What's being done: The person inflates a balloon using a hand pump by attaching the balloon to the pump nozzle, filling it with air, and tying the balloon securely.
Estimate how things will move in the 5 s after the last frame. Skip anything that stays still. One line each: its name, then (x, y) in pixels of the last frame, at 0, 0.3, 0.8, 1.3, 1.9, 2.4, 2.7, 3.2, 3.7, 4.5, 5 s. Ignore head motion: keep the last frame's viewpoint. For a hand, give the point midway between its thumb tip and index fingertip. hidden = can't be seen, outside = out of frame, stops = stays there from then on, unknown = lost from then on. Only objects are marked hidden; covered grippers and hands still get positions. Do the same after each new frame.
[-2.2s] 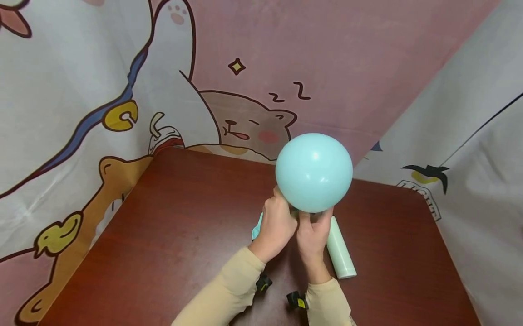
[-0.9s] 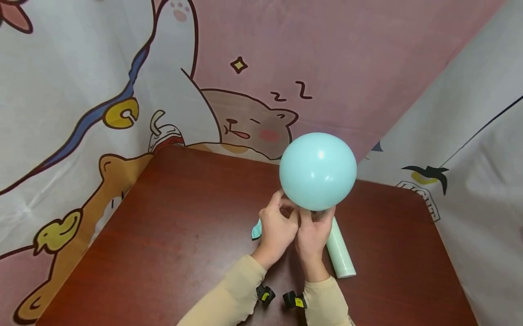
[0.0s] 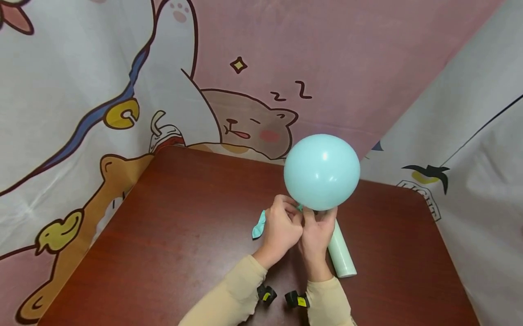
inflated light blue balloon: (322, 172) (322, 174) (323, 172) (322, 174) (312, 172) (329, 176) (331, 179) (330, 178) (323, 174) (321, 175) (315, 173)
left hand: (303, 208) (300, 203) (304, 197) (297, 200) (300, 203) (303, 198) (302, 198) (304, 196) (303, 197) (301, 198) (297, 199)

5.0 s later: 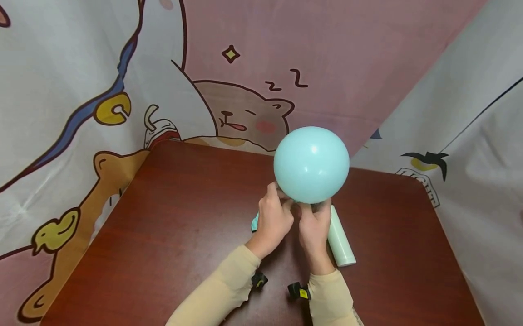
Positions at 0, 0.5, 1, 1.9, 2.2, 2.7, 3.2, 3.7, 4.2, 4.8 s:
inflated light blue balloon: (311, 165) (308, 166) (305, 165) (314, 165) (327, 167) (323, 165) (314, 168) (312, 164) (307, 165) (305, 166)
left hand: (294, 191) (294, 196) (292, 189) (301, 193) (306, 192) (302, 196) (299, 191) (298, 195) (298, 197) (288, 198)

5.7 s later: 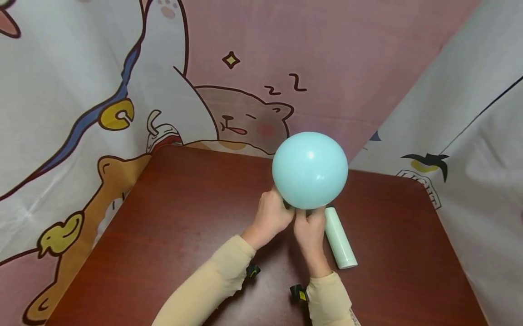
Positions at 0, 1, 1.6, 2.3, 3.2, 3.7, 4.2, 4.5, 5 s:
inflated light blue balloon: (310, 170) (315, 162) (308, 165) (307, 167) (321, 169) (322, 165) (315, 165) stops

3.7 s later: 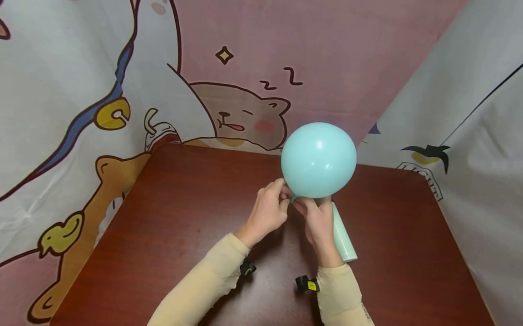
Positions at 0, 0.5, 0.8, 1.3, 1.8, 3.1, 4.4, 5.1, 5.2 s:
inflated light blue balloon: (319, 160) (312, 161) (309, 160) (311, 162) (311, 162) (309, 164) (304, 168) (294, 169) (294, 169)
left hand: (295, 195) (291, 195) (290, 195) (291, 195) (290, 195) (287, 194) (283, 217) stops
right hand: (310, 186) (304, 188) (306, 187) (305, 186) (308, 186) (305, 188) (308, 193) (302, 196) (302, 196)

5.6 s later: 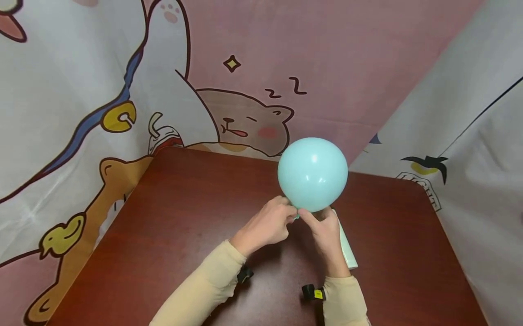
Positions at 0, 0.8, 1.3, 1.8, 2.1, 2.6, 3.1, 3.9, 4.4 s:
inflated light blue balloon: (312, 175) (314, 180) (315, 181) (332, 182) (342, 185) (363, 191) (382, 190) (396, 189) (401, 193)
left hand: (289, 222) (300, 223) (302, 217) (280, 203) (268, 199) (255, 195) (245, 192) (237, 190) (243, 194)
right hand: (312, 201) (327, 192) (328, 194) (346, 196) (358, 198) (380, 202) (400, 199) (412, 196) (420, 203)

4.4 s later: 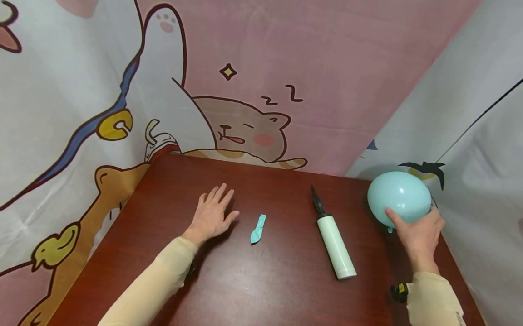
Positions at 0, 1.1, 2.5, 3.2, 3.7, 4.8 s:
deflated light blue balloon: (258, 230) (258, 230) (261, 217) (255, 206) hidden (253, 182)
pale green hand pump: (332, 236) (332, 236) (321, 239) (306, 242) (302, 244) (283, 245)
left hand: (241, 201) (266, 210) (262, 207) (259, 199) (265, 200) (260, 185)
right hand: (418, 209) (354, 231) (326, 234) (309, 241) (305, 240) (288, 238)

